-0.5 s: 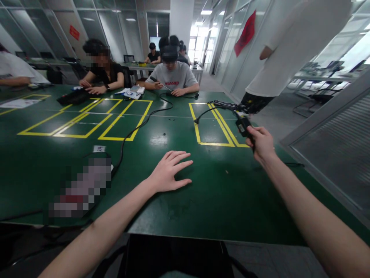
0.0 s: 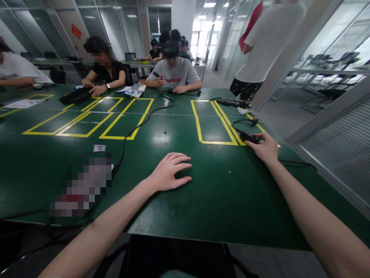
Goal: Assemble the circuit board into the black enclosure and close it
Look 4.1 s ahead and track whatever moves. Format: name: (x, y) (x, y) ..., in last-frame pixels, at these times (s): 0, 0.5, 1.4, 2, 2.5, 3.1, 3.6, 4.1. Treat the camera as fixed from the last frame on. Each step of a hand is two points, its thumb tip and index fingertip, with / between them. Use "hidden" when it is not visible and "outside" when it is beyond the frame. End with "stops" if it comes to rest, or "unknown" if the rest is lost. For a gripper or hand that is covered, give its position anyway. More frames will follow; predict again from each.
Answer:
green circuit board with power cord: hidden (253, 141) (254, 138) (253, 138) (252, 140) (190, 180) (192, 174) (191, 172)
black enclosure base half: (250, 141) (246, 139) (246, 139) (245, 140) (243, 141) (189, 193) (190, 188) (190, 188)
black enclosure lid half: (251, 137) (256, 136) (260, 138) (260, 140) (257, 142) (190, 168) (190, 159) (190, 159)
left hand: (191, 179)/(193, 168) (189, 178)/(191, 170) (188, 177)/(190, 174) (188, 177)/(189, 174) (188, 178)/(190, 169) (191, 187)/(186, 177) (189, 186)/(188, 171) (185, 174)/(184, 170)
right hand: (246, 141)/(251, 138) (263, 136)/(262, 135) (251, 138)/(254, 138) (248, 140)/(252, 140) (244, 141)/(249, 140) (188, 189)/(184, 181) (192, 177)/(189, 173) (198, 171)/(196, 167)

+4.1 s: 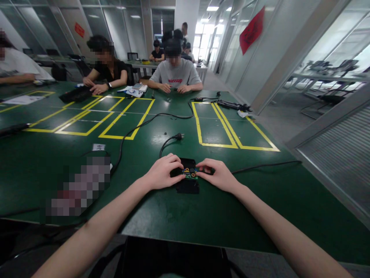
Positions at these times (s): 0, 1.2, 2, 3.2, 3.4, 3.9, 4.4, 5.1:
black enclosure base half: (188, 188) (188, 188) (189, 177) stops
left hand: (184, 176)/(183, 172) (181, 166)/(180, 170) (178, 173)/(181, 174) (177, 170)/(179, 173) (177, 166)/(179, 169) (178, 162)/(179, 157) (179, 163)/(180, 157) (181, 168)/(180, 167)
right hand: (196, 173)/(195, 169) (202, 172)/(201, 172) (198, 174)/(198, 176) (198, 175)/(196, 174) (199, 164)/(197, 160) (196, 165)/(197, 159) (197, 166)/(194, 158) (196, 171)/(196, 171)

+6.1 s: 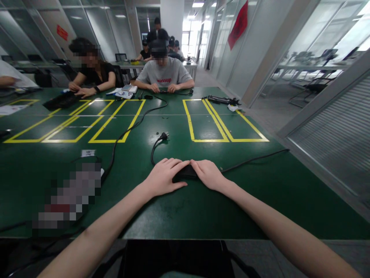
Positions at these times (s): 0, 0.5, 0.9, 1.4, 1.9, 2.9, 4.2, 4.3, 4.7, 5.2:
green circuit board with power cord: hidden hidden hidden hidden hidden (245, 137) (238, 142) (237, 142) (184, 183) (187, 174)
black enclosure base half: (185, 176) (185, 173) (191, 177) (209, 145) (249, 134) (242, 139) (228, 144) (227, 144) (178, 200) (184, 182)
black enclosure lid half: (185, 171) (185, 169) (191, 173) (210, 141) (250, 131) (247, 134) (241, 140) (240, 141) (175, 176) (185, 169)
left hand: (185, 180)/(188, 163) (184, 175)/(184, 165) (187, 180)/(188, 170) (182, 173)/(189, 163) (182, 176)/(185, 172) (181, 177)/(184, 174) (181, 177)/(184, 175) (181, 177)/(184, 175) (184, 181)/(180, 176) (185, 195)/(186, 169)
right hand: (190, 161)/(192, 173) (188, 176)/(185, 169) (190, 181)/(192, 173) (208, 144)/(218, 146) (244, 133)/(255, 136) (248, 134)/(250, 135) unknown

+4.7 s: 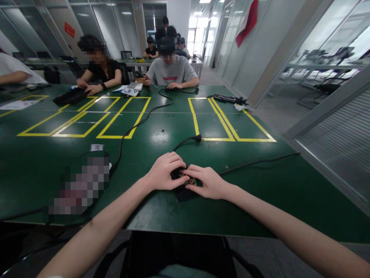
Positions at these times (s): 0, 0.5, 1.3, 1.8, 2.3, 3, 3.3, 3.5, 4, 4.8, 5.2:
green circuit board with power cord: (188, 180) (191, 171) (190, 169) (188, 164) (190, 163) (190, 169) (190, 169) (190, 169) (189, 164) stops
black enclosure base half: (186, 195) (192, 177) (192, 177) (192, 177) (192, 177) (191, 172) (191, 172) (191, 173) (190, 168) stops
black enclosure lid half: (182, 171) (194, 165) (193, 154) (193, 154) (193, 154) (193, 154) (193, 154) (193, 154) (193, 154) (190, 155) (191, 156)
left hand: (189, 177)/(185, 173) (189, 191)/(191, 166) (181, 169)/(181, 167) (177, 164)/(180, 165) (177, 161)/(179, 162) (178, 167)/(183, 167) (179, 167)/(181, 168) (179, 168)/(180, 170) (176, 159)/(179, 158) (178, 156)/(179, 151) (179, 156)/(179, 152)
right hand: (188, 184)/(181, 173) (189, 178)/(186, 169) (194, 174)/(188, 162) (194, 169)/(188, 158) (203, 164)/(202, 164) (202, 171)/(201, 170) (200, 173)/(204, 172) (199, 174)/(206, 173) (200, 163)/(199, 163) (196, 158)/(198, 155) (197, 157)/(199, 155)

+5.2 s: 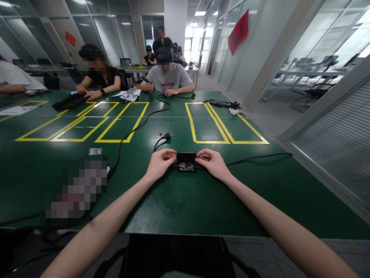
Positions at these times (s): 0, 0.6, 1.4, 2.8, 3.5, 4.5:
black enclosure base half: (186, 171) (186, 171) (186, 170) (194, 177) (196, 177) (238, 141)
black enclosure lid half: (186, 158) (187, 158) (188, 163) (194, 172) (196, 172) (241, 139)
left hand: (177, 159)/(177, 155) (177, 159)/(176, 157) (178, 165)/(181, 161) (190, 177)/(192, 168) (191, 177)/(194, 167) (187, 176)/(191, 173)
right hand: (194, 160)/(196, 158) (194, 160)/(196, 159) (194, 168)/(191, 163) (193, 165)/(195, 168) (194, 178)/(198, 173) (235, 140)/(241, 141)

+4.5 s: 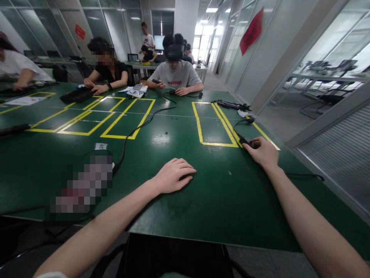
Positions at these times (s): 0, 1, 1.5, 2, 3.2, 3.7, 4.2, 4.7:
green circuit board with power cord: hidden (258, 145) (249, 145) (241, 144) (186, 176) (188, 170) stops
black enclosure base half: (247, 144) (246, 144) (247, 145) (231, 147) (187, 193) (187, 185) (186, 183) (191, 183)
black enclosure lid half: (251, 143) (257, 149) (258, 150) (246, 148) (191, 162) stops
left hand: (192, 177)/(196, 174) (189, 176)/(192, 175) (189, 176)/(191, 176) (190, 176)/(192, 176) (188, 189)/(189, 165) (185, 187)/(187, 165) (182, 178)/(177, 179) (185, 173)/(187, 168)

